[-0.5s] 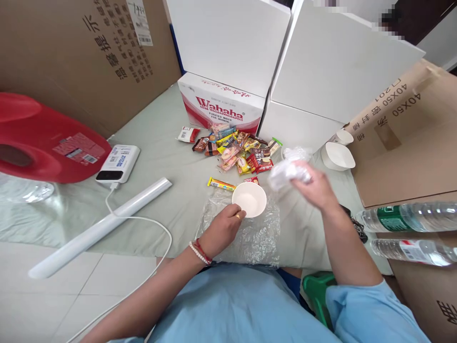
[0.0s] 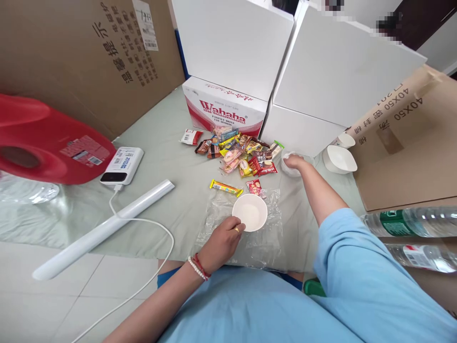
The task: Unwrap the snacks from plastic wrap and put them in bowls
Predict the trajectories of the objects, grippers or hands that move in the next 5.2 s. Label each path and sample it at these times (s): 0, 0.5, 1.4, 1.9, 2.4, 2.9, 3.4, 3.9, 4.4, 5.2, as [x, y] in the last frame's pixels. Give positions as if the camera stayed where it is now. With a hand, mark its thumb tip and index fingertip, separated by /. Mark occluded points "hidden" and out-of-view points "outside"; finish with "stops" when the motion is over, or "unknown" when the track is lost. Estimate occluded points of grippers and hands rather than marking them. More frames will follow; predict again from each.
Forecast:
white square plastic bowl: [340, 159] [341, 159] [322, 198] stops
round paper bowl: [250, 212] [244, 210] [257, 217] [350, 189] hidden hidden hidden hidden hidden hidden
clear plastic wrap sheet: [250, 236] [250, 236] [250, 236] [243, 227] [242, 226] [243, 229] [244, 225] [237, 221] [244, 217] [246, 220]
left hand: [240, 230]/[245, 234] [235, 227]/[241, 229] [245, 234]/[252, 233] [227, 243]/[232, 239] [220, 240]/[225, 232] [222, 236]/[219, 219] [217, 223]/[202, 206] [203, 230]/[185, 246] [214, 228]/[199, 210] [212, 236]/[224, 230]

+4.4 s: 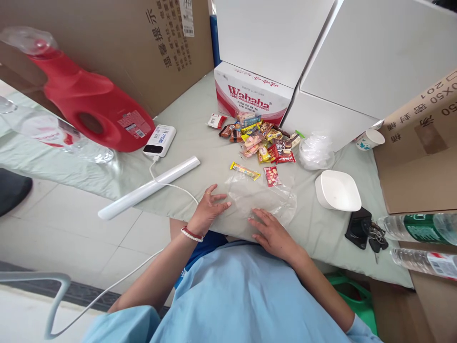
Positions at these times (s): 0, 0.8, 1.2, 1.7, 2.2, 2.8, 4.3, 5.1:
clear plastic wrap sheet: [257, 200] [259, 203] [259, 207] [260, 209] [256, 211] [247, 215] [255, 215] [253, 220]
red and white snack packet: [286, 157] [286, 157] [286, 157] [282, 155] [283, 182] [250, 203] [253, 207] hidden
blue snack packet: hidden hidden hidden hidden [281, 154] [281, 154] [286, 178] [250, 205]
left hand: [231, 201]/[218, 186] [228, 210]/[239, 207] [224, 214]/[227, 218] [234, 225]/[236, 209] [233, 233]/[234, 212] [222, 218]/[226, 212] [232, 210]/[235, 195] [233, 210]/[235, 195]
right hand: [254, 234]/[247, 221] [255, 249]/[248, 233] [267, 252]/[255, 243] [288, 156]/[283, 148] [290, 185]/[285, 187] [252, 216]/[247, 200] [288, 183]/[287, 183] [254, 215]/[245, 200]

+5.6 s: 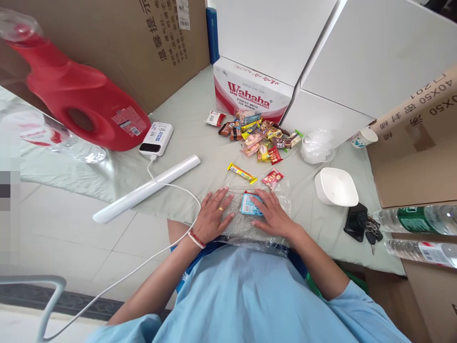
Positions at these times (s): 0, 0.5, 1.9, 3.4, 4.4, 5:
clear plastic wrap sheet: [256, 219] [254, 215] [262, 205] [252, 207] stops
blue snack packet: [251, 204] [254, 203] [262, 206] [254, 208] stops
left hand: [231, 214]/[235, 196] [217, 223]/[224, 222] [256, 205]/[259, 205] [250, 193]/[255, 193] [249, 194]/[258, 196] [246, 200]/[243, 204]
right hand: [253, 222]/[250, 198] [280, 239]/[274, 236] [264, 187]/[263, 189] [258, 213]/[248, 209] [259, 211]/[249, 209] [255, 218]/[250, 203]

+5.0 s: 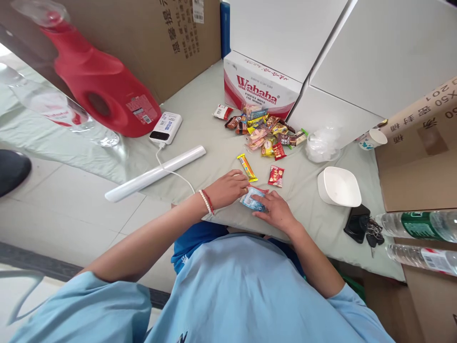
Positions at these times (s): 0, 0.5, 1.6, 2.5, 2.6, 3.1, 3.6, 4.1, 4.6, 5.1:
clear plastic wrap sheet: [252, 199] [248, 194] [259, 187] [253, 189] [251, 189] [271, 200] [332, 181] stops
red and white snack packet: hidden hidden hidden hidden hidden [271, 199] [332, 180] stops
blue snack packet: [253, 199] [252, 195] [260, 187] [253, 189] [251, 189] hidden hidden hidden hidden hidden
left hand: [247, 192]/[244, 195] [224, 198]/[227, 200] [252, 191]/[260, 192] [249, 197]/[256, 191] [246, 190]/[242, 186] [273, 225]/[280, 226] [236, 197]/[239, 197] stops
right hand: [255, 211]/[250, 196] [256, 206]/[250, 193] [267, 198]/[256, 195] [258, 183]/[255, 186] [259, 184]/[255, 185] [278, 201]/[275, 198] [339, 175]/[336, 178] [282, 170]/[283, 166] [319, 147]/[316, 147] [345, 117]/[342, 118]

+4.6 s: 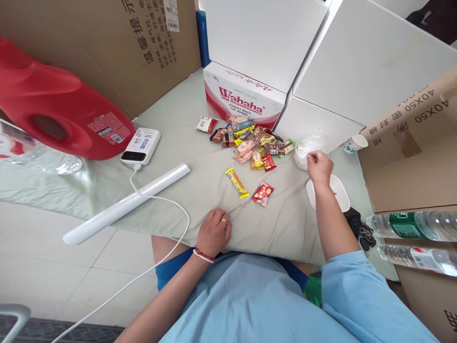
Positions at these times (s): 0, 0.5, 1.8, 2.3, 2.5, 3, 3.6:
clear plastic wrap sheet: hidden [321, 136] [256, 216] [264, 220] [258, 228] [264, 219] [268, 220]
left hand: [227, 219]/[232, 219] [226, 219]/[231, 218] [258, 221]/[257, 221] [264, 237]/[256, 233] [252, 218]/[253, 211] [249, 219]/[245, 219] [255, 219]/[250, 221]
right hand: [308, 156]/[304, 156] [330, 126]/[327, 126] [266, 228]/[264, 221] [270, 219]/[270, 221] [269, 224]/[265, 224] [279, 217]/[275, 219] [284, 211]/[282, 213]

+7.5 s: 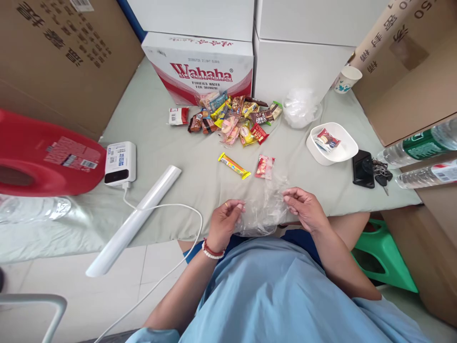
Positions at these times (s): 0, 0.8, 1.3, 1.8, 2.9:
clear plastic wrap sheet: [263, 203] [260, 198] [257, 197] [255, 196] [256, 203]
pink snack packet: [229, 130] [229, 130] [229, 130] [233, 142] [252, 180]
left hand: [243, 204]/[243, 205] [233, 202]/[236, 189] stops
right hand: [283, 197]/[282, 194] [291, 196]/[289, 196] [247, 127]/[249, 130] [229, 133]/[236, 129] [254, 189]/[249, 176]

